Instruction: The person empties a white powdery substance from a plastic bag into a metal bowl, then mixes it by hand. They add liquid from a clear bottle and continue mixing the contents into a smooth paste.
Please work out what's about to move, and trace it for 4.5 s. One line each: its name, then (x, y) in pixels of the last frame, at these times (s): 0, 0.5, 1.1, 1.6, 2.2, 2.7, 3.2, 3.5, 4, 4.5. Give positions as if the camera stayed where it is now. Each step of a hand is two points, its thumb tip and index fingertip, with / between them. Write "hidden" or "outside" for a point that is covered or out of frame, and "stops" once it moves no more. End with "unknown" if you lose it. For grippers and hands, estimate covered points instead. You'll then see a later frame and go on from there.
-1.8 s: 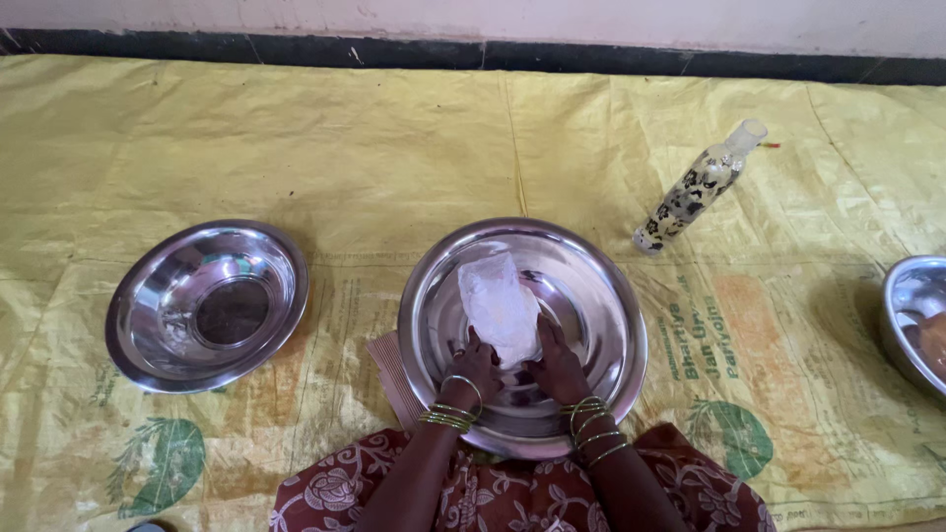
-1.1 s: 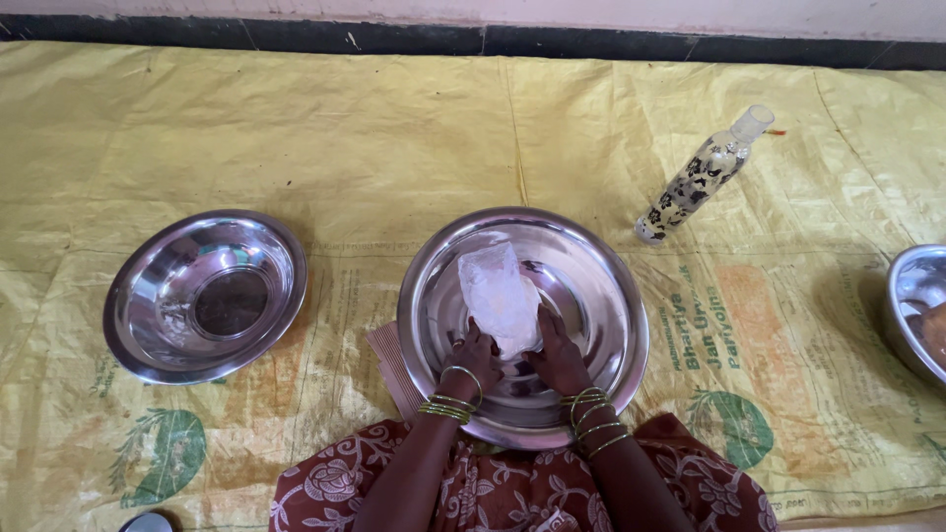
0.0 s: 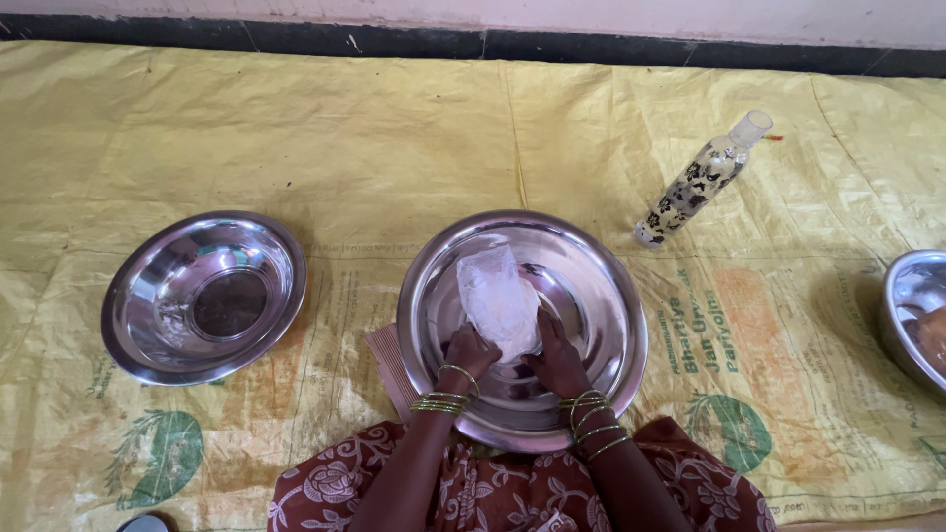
translucent plastic flour bag: (498, 303) (498, 303) (499, 302) (499, 302) (500, 303) (502, 304) (512, 308) (513, 303) (521, 311) (513, 318)
left hand: (498, 350)/(476, 332) (499, 350)/(477, 330) (499, 349)/(478, 328) (500, 353)/(476, 332) (502, 344)/(478, 319) (502, 342)/(466, 314) (506, 345)/(490, 334) (503, 334)/(486, 328) (516, 325)/(512, 319) (530, 359)/(523, 325)
right hand: (525, 359)/(543, 308) (525, 359)/(542, 308) (525, 360)/(543, 308) (526, 361)/(543, 308) (527, 362)/(543, 308) (526, 362)/(544, 310) (528, 364)/(549, 307) (531, 353)/(545, 309) (543, 330)/(537, 323) (535, 334)/(532, 315)

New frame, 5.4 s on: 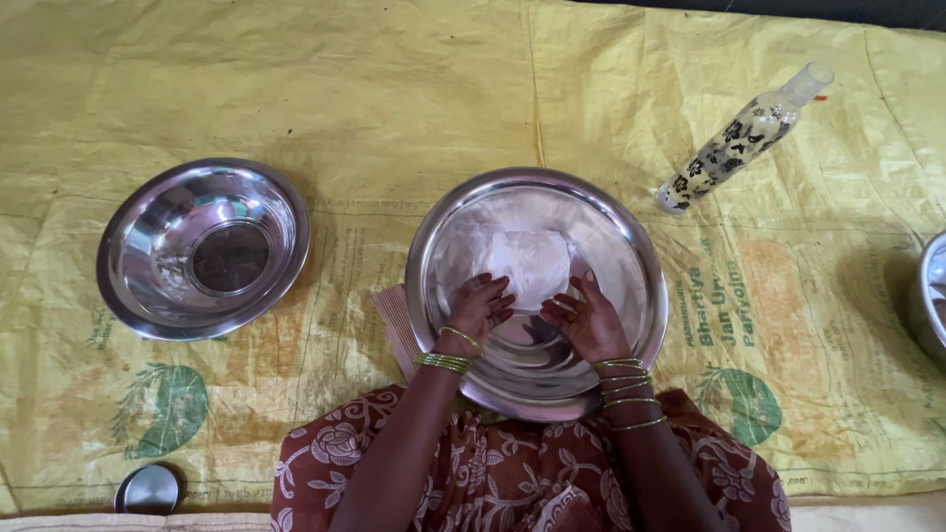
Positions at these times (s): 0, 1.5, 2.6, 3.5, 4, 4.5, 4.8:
translucent plastic flour bag: (523, 267) (516, 271) (523, 289) (521, 283) (524, 291) stops
left hand: (503, 282)/(494, 276) (474, 297)/(446, 267) (480, 359)/(438, 345) (468, 358)/(431, 343) stops
right hand: (589, 275)/(568, 280) (534, 272)/(533, 249) (544, 288)/(547, 278) (543, 281)/(545, 280) (557, 274)/(559, 268) (547, 284)/(559, 272) (541, 289)/(560, 287)

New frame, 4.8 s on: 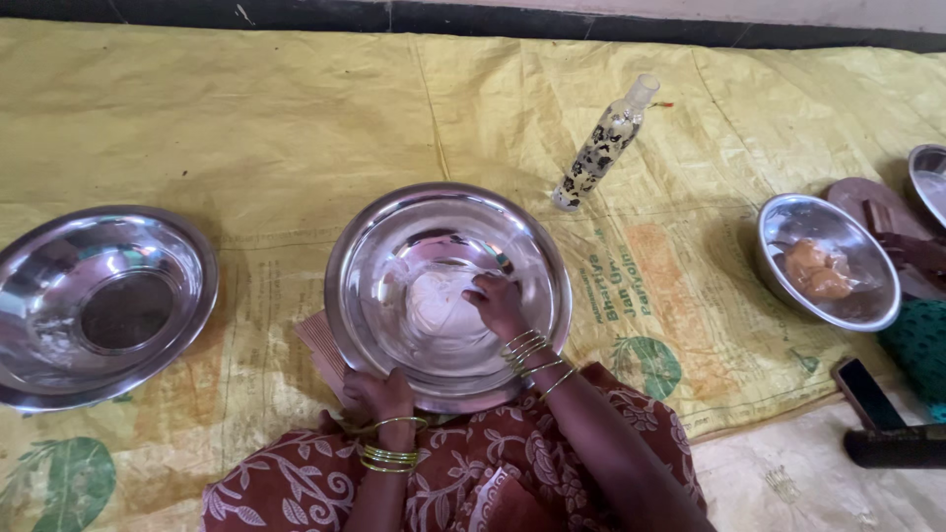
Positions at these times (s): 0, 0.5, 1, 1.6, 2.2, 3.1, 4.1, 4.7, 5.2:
translucent plastic flour bag: (445, 301) (436, 301) (443, 300) (452, 303) (449, 292) (456, 292) (447, 313) (438, 287) (438, 266)
left hand: (400, 374)/(364, 366) (405, 367)/(368, 367) (414, 364)/(377, 333) (427, 305)/(418, 301) (410, 253)/(407, 250) (381, 271)/(369, 254) (428, 252)/(436, 255) (392, 244)/(390, 243) (374, 269)/(370, 262)
right hand: (461, 295)/(478, 291) (445, 304)/(455, 289) (479, 298)/(481, 289) (483, 298)/(485, 294) (498, 258)/(499, 251) (498, 237)/(500, 230) (461, 275)/(462, 272) (484, 238)/(489, 235) (489, 218)/(491, 214)

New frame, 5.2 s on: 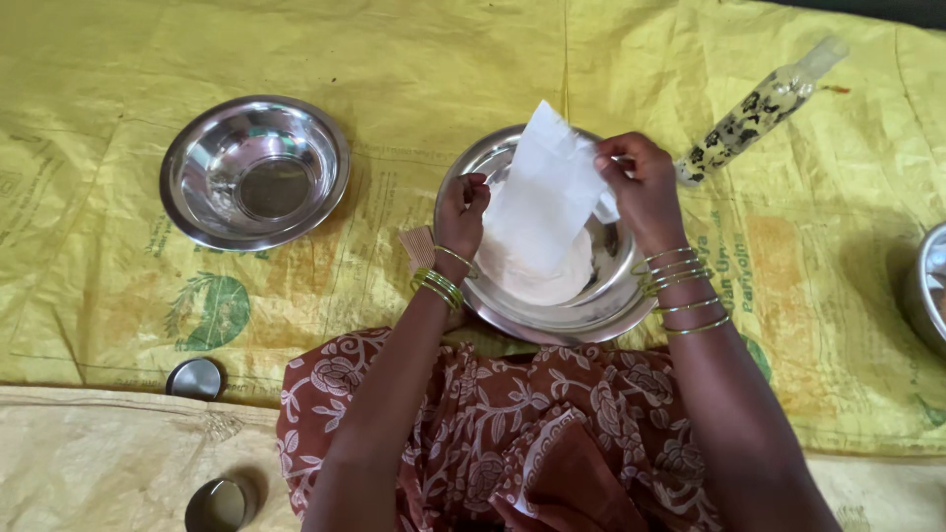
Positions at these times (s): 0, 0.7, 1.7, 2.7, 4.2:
translucent plastic flour bag: (547, 192) (574, 166) (613, 146) (575, 187) (599, 194)
left hand: (485, 190)/(482, 184) (439, 256)/(412, 231) (454, 254)/(430, 239) (552, 170)/(540, 168) (573, 195)/(570, 186)
right hand: (607, 154)/(611, 150) (647, 128)/(655, 128) (688, 99)/(700, 100) (603, 206)/(627, 183) (590, 219)/(605, 195)

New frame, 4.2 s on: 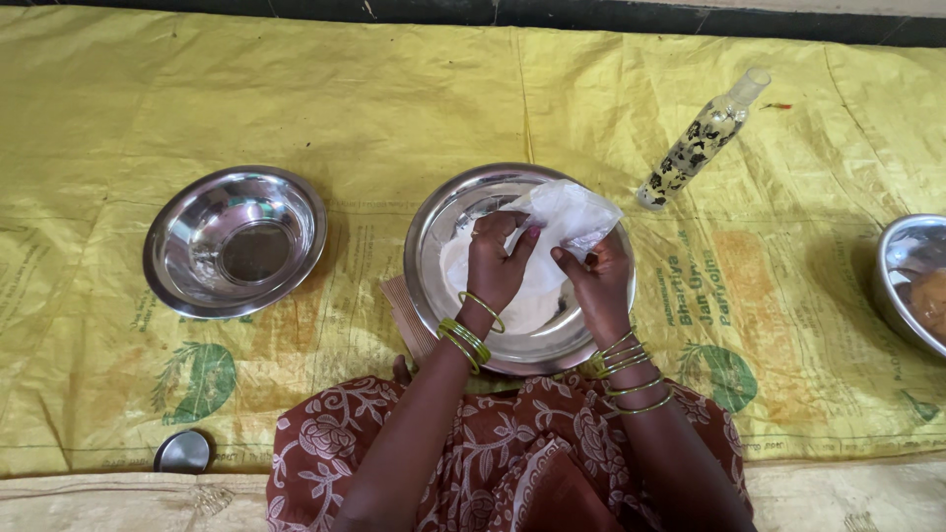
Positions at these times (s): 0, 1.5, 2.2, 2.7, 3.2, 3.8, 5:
translucent plastic flour bag: (559, 229) (582, 247) (517, 277) (520, 283) (578, 220) (544, 271) (578, 286)
left hand: (534, 233)/(530, 224) (551, 324)/(566, 323) (538, 294)/(542, 277) (529, 287)/(518, 269) (483, 295)/(469, 276) (477, 294)/(465, 275) (486, 267)/(488, 267)
right hand: (553, 253)/(565, 229) (630, 265)/(640, 247) (584, 303)/(571, 290) (552, 303)/(556, 284) (597, 243)/(596, 209) (581, 285)/(569, 275) (630, 282)/(622, 281)

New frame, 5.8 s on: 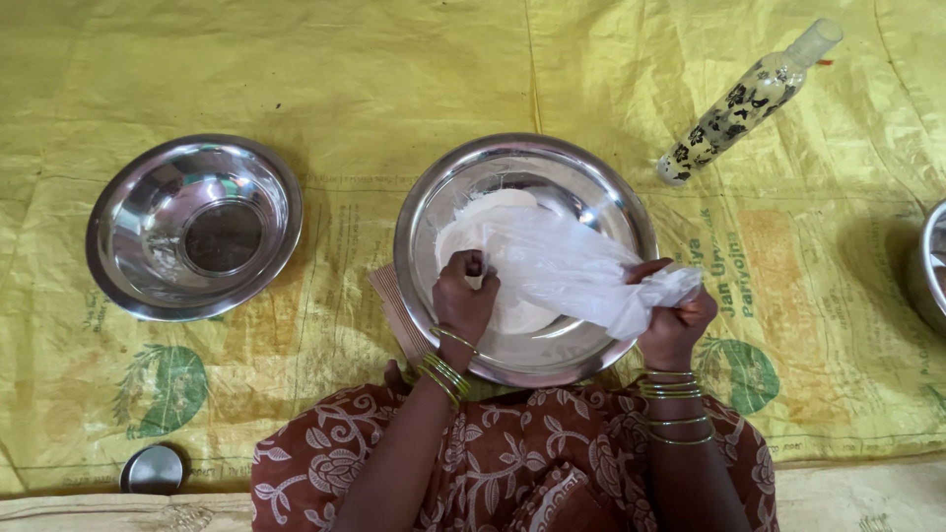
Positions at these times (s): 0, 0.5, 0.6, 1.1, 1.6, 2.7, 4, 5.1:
translucent plastic flour bag: (584, 270) (596, 261) (611, 258) (685, 269) (704, 265) (498, 266) (537, 243) (528, 288)
left hand: (494, 273)/(482, 261) (514, 282)/(507, 275) (502, 276)/(500, 271) (487, 274)/(483, 263) (484, 279)/(481, 263) (498, 272)/(490, 258) (552, 337)/(559, 279) (506, 279)/(510, 264)
right hand: (647, 281)/(640, 283) (667, 279)/(675, 273) (686, 275)/(695, 265) (732, 259)/(737, 254) (749, 260)/(755, 255) (526, 317)/(530, 290) (539, 311)/(531, 299) (556, 313)/(563, 266)

